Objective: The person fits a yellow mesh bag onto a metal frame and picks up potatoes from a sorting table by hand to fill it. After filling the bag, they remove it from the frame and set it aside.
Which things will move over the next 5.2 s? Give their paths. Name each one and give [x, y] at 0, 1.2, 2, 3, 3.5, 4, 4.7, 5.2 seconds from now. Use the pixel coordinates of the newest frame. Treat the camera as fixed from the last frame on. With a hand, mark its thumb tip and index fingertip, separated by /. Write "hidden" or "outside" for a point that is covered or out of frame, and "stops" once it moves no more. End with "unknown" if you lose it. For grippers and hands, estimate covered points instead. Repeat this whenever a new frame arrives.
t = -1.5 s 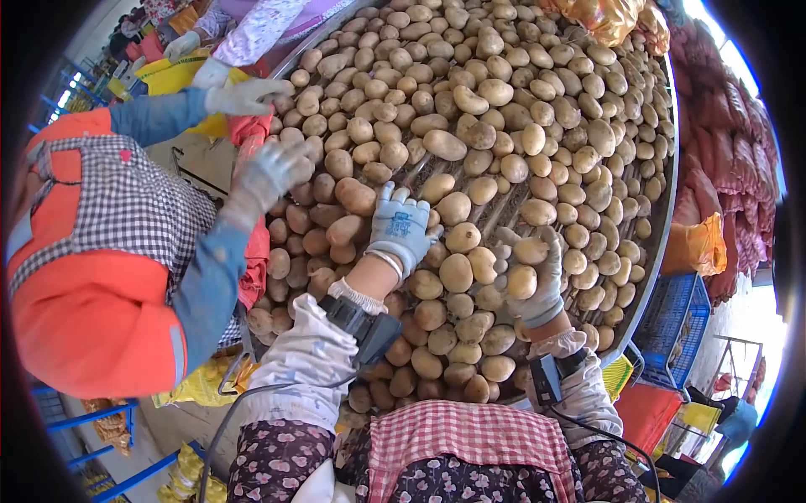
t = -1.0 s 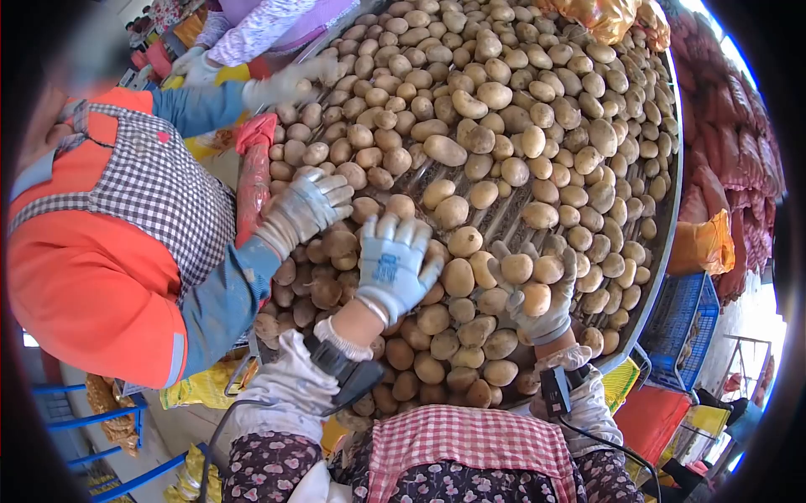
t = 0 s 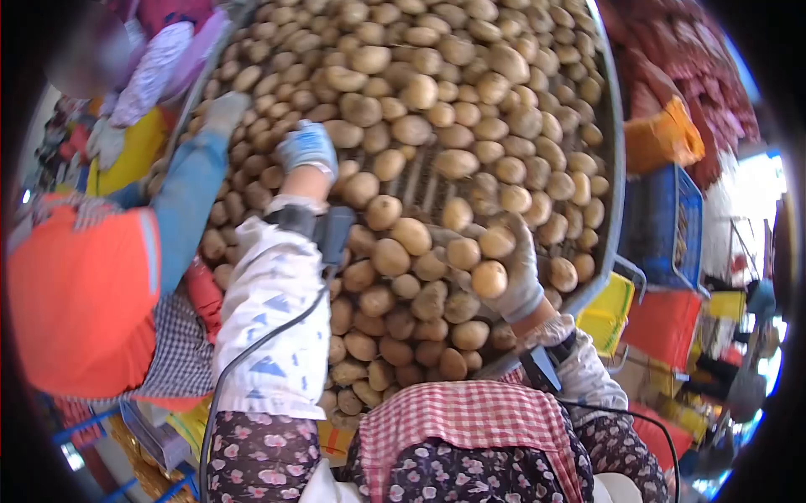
handful of small potatoes: [484, 257] [653, 353] hidden hidden hidden hidden hidden hidden
pair of large potatoes: hidden hidden hidden hidden [394, 351] [402, 320] [415, 268] [493, 308]
left hand: [315, 138]/[311, 132] [374, 265]/[379, 231] [635, 318]/[651, 284] [325, 371]/[290, 351] [348, 323]/[310, 282] [275, 298]/[253, 277] [308, 283]/[277, 253] [330, 343]/[305, 317]
right hand: [522, 218]/[465, 223] [672, 354]/[668, 334] [643, 314]/[637, 310] [421, 383]/[386, 353] [377, 324]/[359, 317] [368, 272]/[369, 229] [440, 215]/[374, 233] [540, 276]/[471, 282]

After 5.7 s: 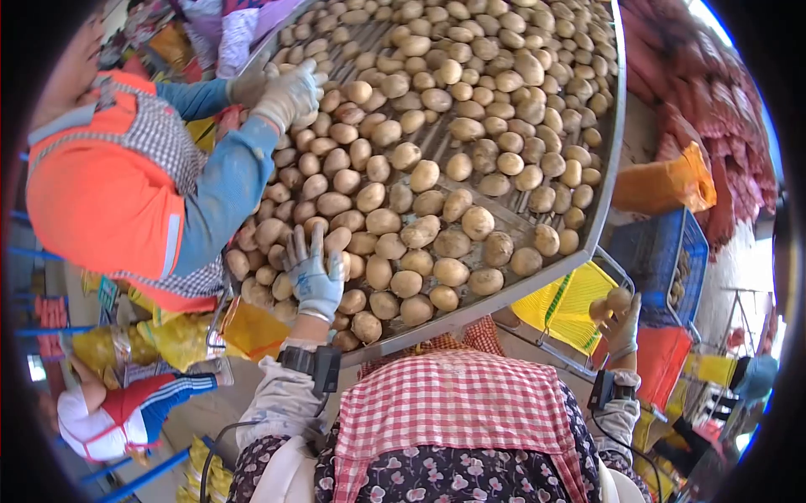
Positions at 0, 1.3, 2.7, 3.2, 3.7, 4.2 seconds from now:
left hand: [339, 253]/[318, 223] [342, 242]/[312, 216] [348, 250]/[334, 221] [394, 168]/[378, 138] [323, 96]/[303, 62] [359, 91]/[353, 76]
right hand: [635, 295]/[616, 293] [414, 216]/[413, 172] [436, 196]/[428, 162] [437, 180]/[446, 140] [444, 172]/[453, 137] [445, 176]/[449, 144]

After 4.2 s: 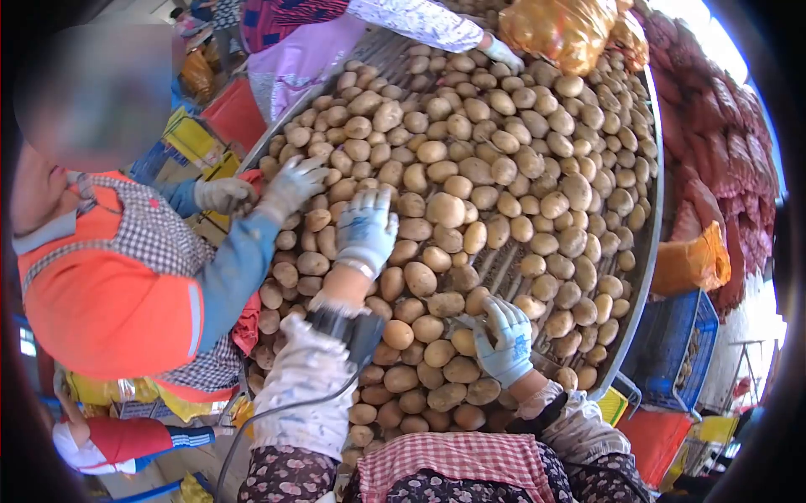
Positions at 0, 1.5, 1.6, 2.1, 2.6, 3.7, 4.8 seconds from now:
handful of small potatoes: hidden [423, 232] [476, 292] [492, 338] [489, 345] [485, 344] [482, 347]
left hand: [392, 212]/[386, 191] [432, 255]/[422, 229] [463, 305]/[463, 269] [372, 361]/[369, 341] [394, 339]/[382, 304] [348, 308]/[323, 277] [454, 328]/[460, 289]
right hand: [479, 330]/[488, 300] [484, 304]/[470, 274] [497, 274]/[456, 259] [495, 308]/[472, 301] [502, 300]/[477, 310] [503, 315]/[467, 305] [503, 327]/[473, 330]

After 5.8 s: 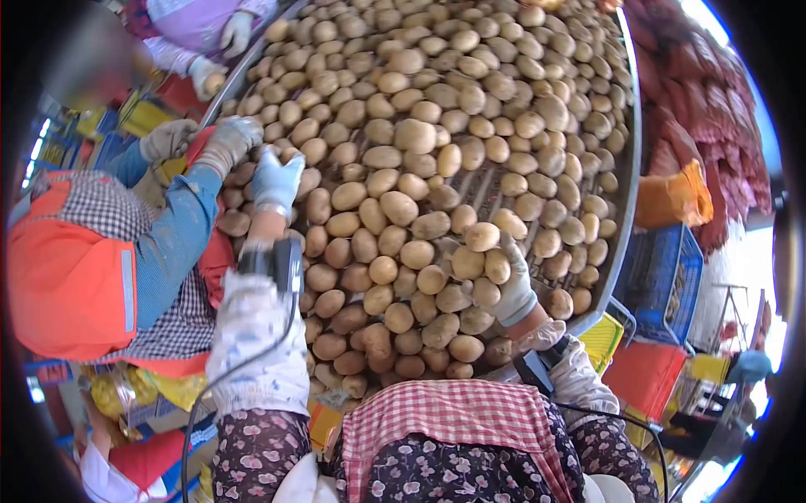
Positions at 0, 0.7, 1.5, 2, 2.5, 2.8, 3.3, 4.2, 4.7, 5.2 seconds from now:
handful of small potatoes: [482, 262] [507, 341] [611, 362] [652, 389] hidden hidden hidden hidden hidden hidden
left hand: [301, 155]/[277, 153] [471, 310]/[466, 258] [410, 346]/[403, 311] [403, 310]/[390, 281] [414, 311]/[389, 283] [409, 286]/[368, 262] [391, 394]/[349, 368] [355, 327]/[333, 297] [284, 293]/[272, 288] [292, 295]/[287, 282]
right hand: [511, 232]/[469, 230] [530, 309]/[492, 293] [636, 361]/[627, 338] [664, 402]/[666, 381] [671, 370]/[665, 365] [658, 318]/[664, 307] [468, 384]/[449, 351] [423, 386]/[391, 365] [392, 378]/[362, 357] [421, 342]/[403, 319]

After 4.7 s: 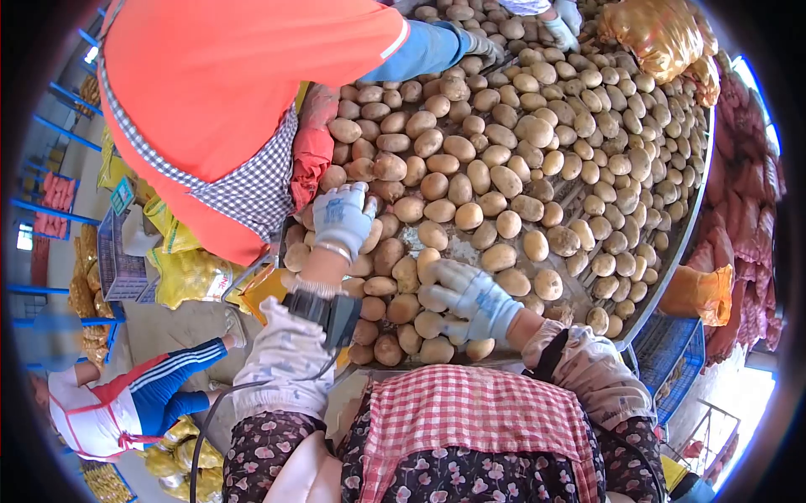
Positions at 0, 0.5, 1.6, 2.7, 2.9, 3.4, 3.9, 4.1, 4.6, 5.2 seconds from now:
handful of small dirty potatoes: hidden hidden hidden hidden hidden [542, 185] [558, 226] [560, 233] [549, 239] [548, 233]
left hand: [374, 206]/[361, 199] [372, 216]/[372, 202] [487, 159]/[487, 140] [469, 114]/[470, 105] [468, 132]/[467, 124] [473, 127]/[466, 121] [502, 122]/[488, 100] [497, 113]/[479, 98] [499, 143]/[472, 125] [451, 144]/[435, 114]
right hand: [446, 324]/[430, 291] [485, 299]/[482, 270] [555, 183]/[551, 173] [530, 178]/[539, 177] [528, 179]/[538, 179] [549, 177]/[543, 177] [582, 210]/[556, 198] [589, 216]/[558, 207] [534, 236]/[543, 231] [535, 232]/[543, 225]

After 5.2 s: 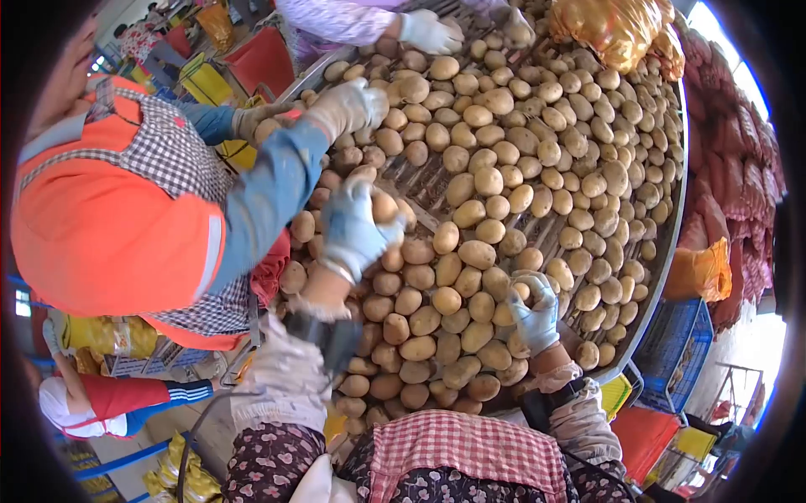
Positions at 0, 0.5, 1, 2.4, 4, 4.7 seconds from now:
handful of small dirty potatoes: [520, 292] [518, 291] [543, 300] hidden hidden hidden
handful of round potatoes: [382, 205] [390, 211] [389, 258] [622, 419] hidden hidden
left hand: [401, 217]/[378, 188] [407, 219]/[391, 192] [361, 237]/[403, 233] [615, 436]/[641, 403] [367, 390]/[335, 364] [369, 362]/[347, 338]
right hand: [505, 294]/[514, 284] [505, 293]/[514, 281] [577, 278]/[537, 267] [641, 389]/[629, 377] [656, 320]/[668, 318] [433, 410]/[408, 383]

